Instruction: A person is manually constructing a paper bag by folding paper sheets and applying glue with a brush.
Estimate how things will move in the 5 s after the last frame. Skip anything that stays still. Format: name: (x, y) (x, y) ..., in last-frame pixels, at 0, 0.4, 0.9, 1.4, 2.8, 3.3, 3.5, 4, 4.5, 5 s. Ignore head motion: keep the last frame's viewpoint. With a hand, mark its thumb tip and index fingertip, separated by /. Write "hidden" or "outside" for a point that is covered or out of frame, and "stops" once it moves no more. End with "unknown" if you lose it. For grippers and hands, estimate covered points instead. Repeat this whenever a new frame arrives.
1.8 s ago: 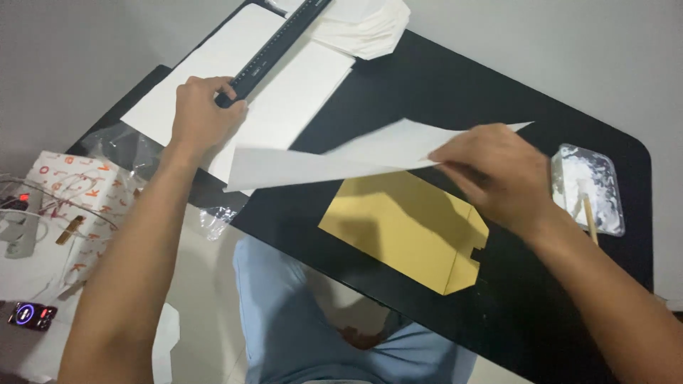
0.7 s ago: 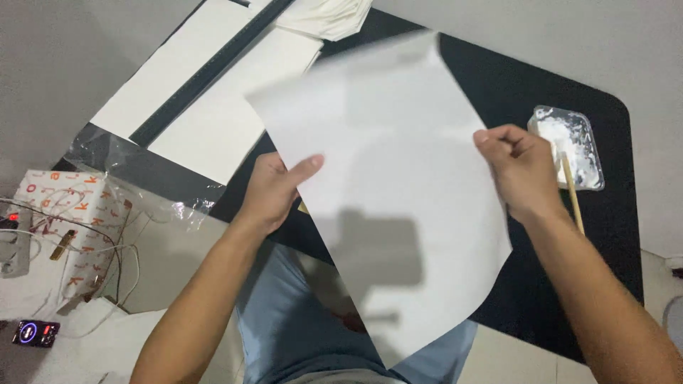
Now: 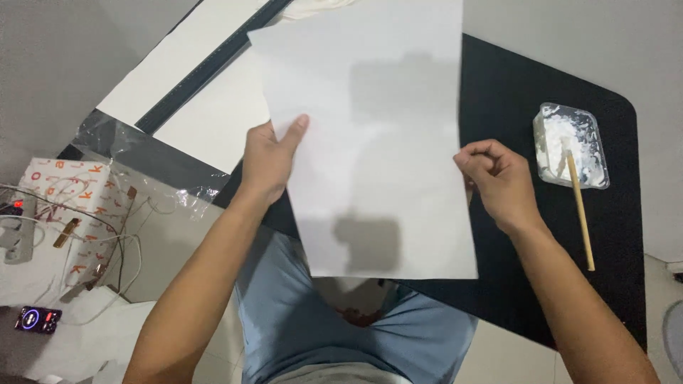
white paper sheet: (374, 144) (363, 190) (347, 209) (346, 190) (342, 191) (357, 194) (353, 194) (332, 193) stops
yellow cardboard template: (382, 188) (382, 188) (439, 219) (428, 230) (493, 300) (496, 267) (498, 249) (504, 184) (374, 189) (475, 148)
left hand: (310, 117)/(312, 124) (325, 128)/(320, 123) (319, 146)/(317, 118) (360, 200)/(360, 179) (381, 214)/(381, 216) (390, 223)/(404, 216) (418, 224)/(435, 212) (429, 209)/(425, 166) (379, 189)/(398, 173) (385, 205)/(390, 185)
right hand: (461, 160)/(460, 155) (437, 181)/(444, 159) (425, 194)/(445, 160) (424, 209)/(448, 182) (567, 383)/(541, 331) unknown

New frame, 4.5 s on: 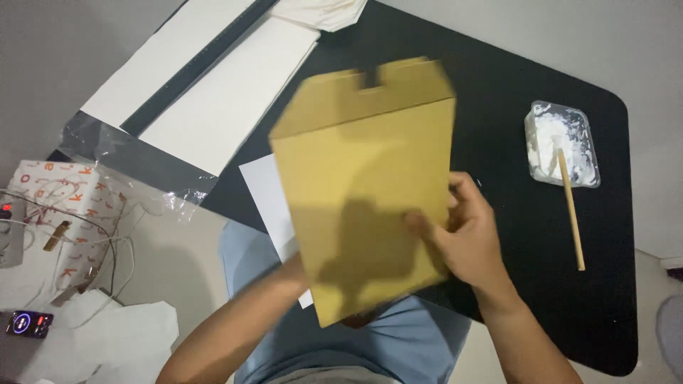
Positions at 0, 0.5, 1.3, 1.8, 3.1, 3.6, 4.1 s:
white paper sheet: (267, 197) (267, 197) (267, 197) (347, 204) (341, 230) (343, 224) (370, 225)
yellow cardboard template: (365, 192) (466, 149) (423, 216) (549, 158) (420, 180) (420, 180) (446, 173)
left hand: (370, 191)/(389, 175) (377, 208)/(382, 187) (357, 160)/(340, 113) (378, 182)/(367, 142) (382, 257)/(379, 194) (367, 244)/(393, 188) (390, 261)/(399, 198)
right hand: (406, 218)/(421, 178) (499, 190)/(510, 175) (486, 253)/(480, 235) (551, 218)/(565, 194) (443, 259)/(414, 265) (441, 254)/(416, 255) (480, 214)/(470, 219)

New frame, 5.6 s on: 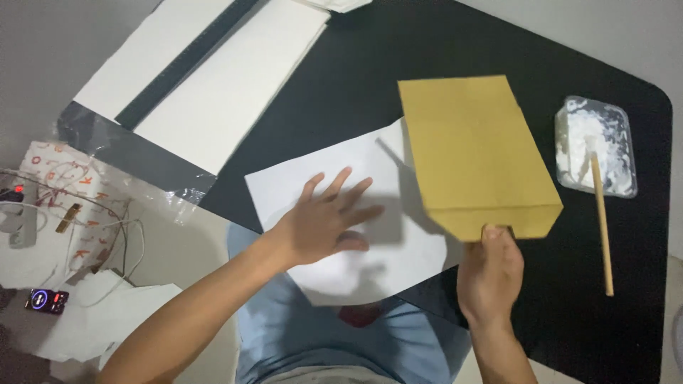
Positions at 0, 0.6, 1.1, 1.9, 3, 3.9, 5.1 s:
white paper sheet: (363, 213) (380, 173) (378, 205) (363, 203) (369, 191) (391, 197) (392, 198)
yellow cardboard template: (475, 158) (326, 257) (441, 199) (390, 180) (390, 165) (395, 178) (388, 174)
left hand: (369, 247)/(379, 211) (360, 210)/(358, 211) (376, 225)/(385, 196) (347, 213)/(353, 196) (346, 188)/(347, 158) (349, 189)/(349, 164) (358, 172)/(343, 141)
right hand: (483, 232)/(470, 240) (417, 320)/(389, 299) (449, 267)/(439, 265) (436, 237)/(430, 230) (407, 176)/(433, 145) (410, 182)/(437, 157) (416, 182)/(448, 157)

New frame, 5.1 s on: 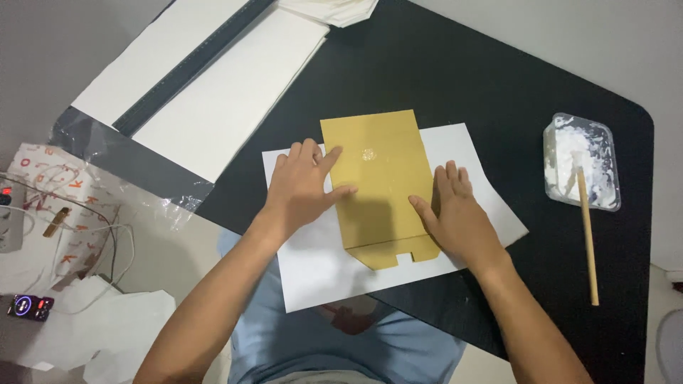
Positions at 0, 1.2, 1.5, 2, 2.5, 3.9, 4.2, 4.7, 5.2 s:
yellow cardboard template: (380, 188) (386, 178) (385, 171) (388, 164) (391, 167) (386, 170) stops
left hand: (351, 186)/(336, 155) (336, 198)/(336, 173) (334, 194)/(332, 177) (338, 191)/(337, 176) (336, 184)/(337, 174) (337, 187)/(340, 172) (338, 187)/(340, 171) (338, 186)/(340, 168) (340, 185)/(336, 164)
right hand: (407, 196)/(438, 172) (433, 240)/(435, 184) (426, 240)/(436, 184) (424, 238)/(441, 186) (429, 188)/(442, 174) (429, 200)/(439, 175) (429, 200)/(440, 175) (430, 201)/(439, 176) (424, 200)/(429, 178)

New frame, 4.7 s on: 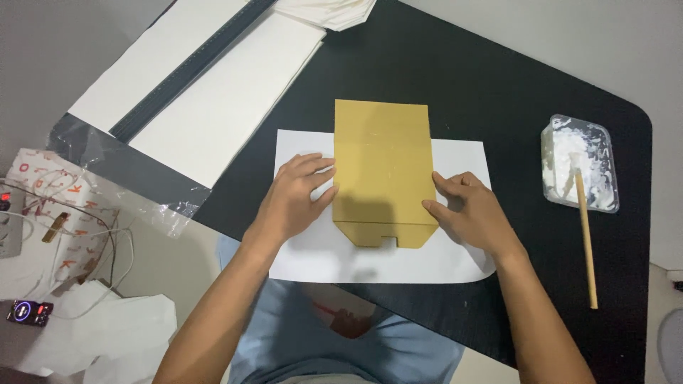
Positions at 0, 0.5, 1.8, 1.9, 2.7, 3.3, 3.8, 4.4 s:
white paper sheet: (381, 209) (380, 209) (398, 212) (407, 212) (407, 212) (408, 211) (409, 214) (381, 210)
yellow cardboard template: (384, 173) (382, 173) (385, 175) (391, 175) (398, 175) (398, 173) (389, 177) (384, 175)
left hand: (335, 189)/(337, 172) (337, 189)/(333, 168) (336, 176)/(337, 182) (344, 171)/(350, 184) (370, 195)/(360, 163) (375, 186)/(366, 151) (436, 377)/(461, 363) (360, 242)/(340, 207)
right hand: (427, 203)/(437, 179) (422, 203)/(427, 181) (424, 205)/(422, 181) (424, 204)/(422, 181) (424, 206)/(422, 184) stops

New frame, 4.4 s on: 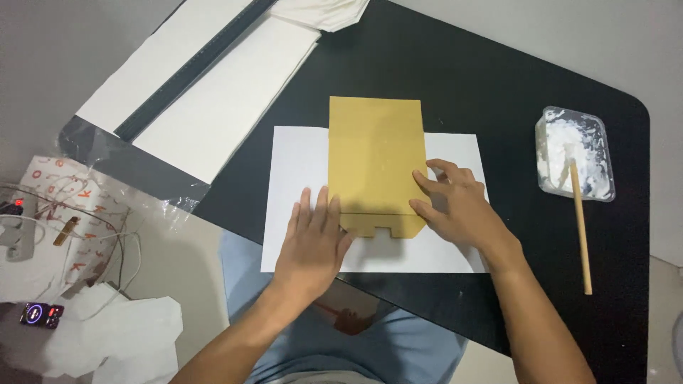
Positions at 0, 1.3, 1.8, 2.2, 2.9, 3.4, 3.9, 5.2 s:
left hand: (354, 232)/(335, 200) (336, 229)/(328, 189) (335, 230)/(328, 190) (334, 229)/(328, 192) (312, 186)/(289, 165) (319, 186)/(293, 156) (324, 171)/(294, 148) (276, 244)/(299, 191)

